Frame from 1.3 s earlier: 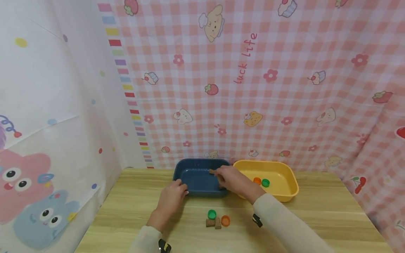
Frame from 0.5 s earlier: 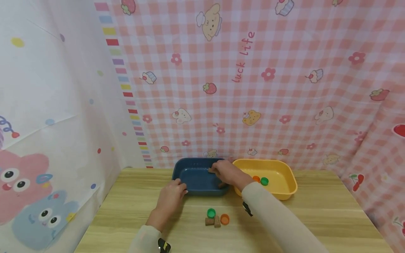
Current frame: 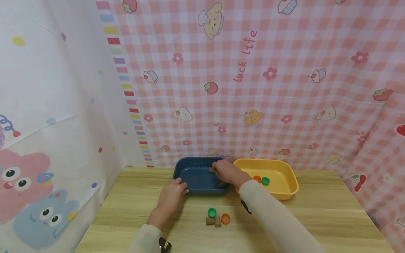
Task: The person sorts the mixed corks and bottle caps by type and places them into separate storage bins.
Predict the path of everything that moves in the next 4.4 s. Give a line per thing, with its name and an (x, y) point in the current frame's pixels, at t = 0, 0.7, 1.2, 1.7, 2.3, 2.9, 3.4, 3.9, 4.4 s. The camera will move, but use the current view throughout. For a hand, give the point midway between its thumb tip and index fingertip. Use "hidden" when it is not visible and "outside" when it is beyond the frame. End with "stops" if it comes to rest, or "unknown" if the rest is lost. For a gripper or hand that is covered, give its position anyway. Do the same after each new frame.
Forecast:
right hand: (212, 169) (211, 168) (215, 170) (214, 172) (215, 179) (216, 190) (219, 208) (219, 215) (221, 215)

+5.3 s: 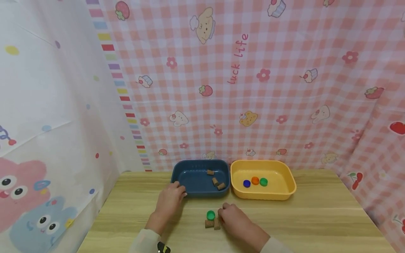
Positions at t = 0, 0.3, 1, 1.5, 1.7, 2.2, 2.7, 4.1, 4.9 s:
orange bottle cap: hidden hidden (228, 213) (235, 201) (239, 197) (253, 185) (265, 180) (274, 179) (271, 185)
right hand: (219, 216) (219, 216) (223, 210) (229, 200) (233, 196) (246, 185) (257, 179) (268, 179) (267, 178)

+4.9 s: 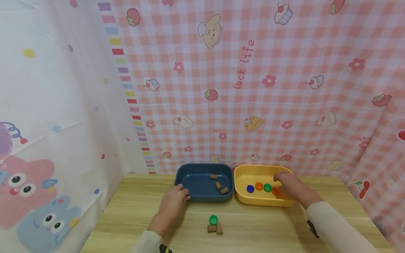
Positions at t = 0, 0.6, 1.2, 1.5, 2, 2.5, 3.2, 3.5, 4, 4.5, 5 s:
right hand: (271, 183) (270, 183) (267, 186) (264, 189) (254, 196) (240, 206) (223, 222) (217, 227) (216, 229) (217, 228) (218, 225)

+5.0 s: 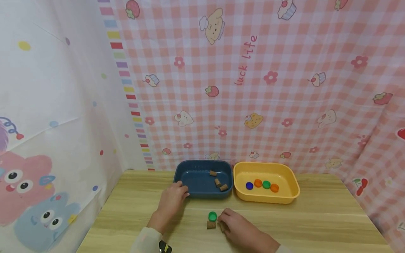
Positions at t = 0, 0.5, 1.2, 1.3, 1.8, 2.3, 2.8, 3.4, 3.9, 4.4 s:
brown cork: (223, 226) (226, 226) (230, 217) (231, 215) (233, 203) (230, 193) (228, 183) (225, 179) (222, 180) (223, 183)
right hand: (218, 222) (219, 221) (226, 211) (226, 209) (228, 201) (227, 191) (223, 179) (221, 178) (219, 181) (218, 180)

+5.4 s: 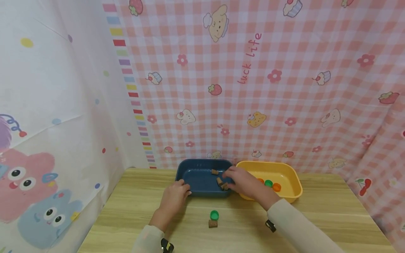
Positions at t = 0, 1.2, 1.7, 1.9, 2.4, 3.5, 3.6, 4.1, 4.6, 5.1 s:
green bottle cap: (215, 215) (215, 215) (215, 215) (215, 215) (214, 218) (215, 218) (215, 218) (216, 217) (219, 214) (227, 207)
right hand: (222, 181) (217, 206) (213, 212) (211, 212) (211, 215) (212, 214) (212, 214) (212, 214) (216, 210) (222, 205)

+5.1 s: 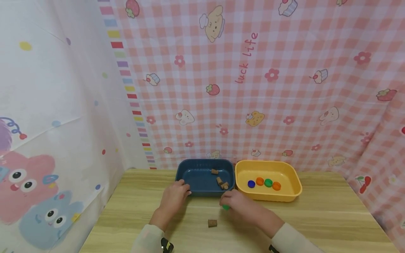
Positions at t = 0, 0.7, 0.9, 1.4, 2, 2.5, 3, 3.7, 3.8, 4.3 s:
green bottle cap: (226, 207) (239, 191) (243, 185) (251, 178) (258, 180) (261, 181) (258, 191) (258, 191) (258, 191) hidden
right hand: (222, 204) (233, 190) (238, 184) (246, 178) (253, 180) (255, 180) (255, 180) (253, 179) (252, 180) (241, 190)

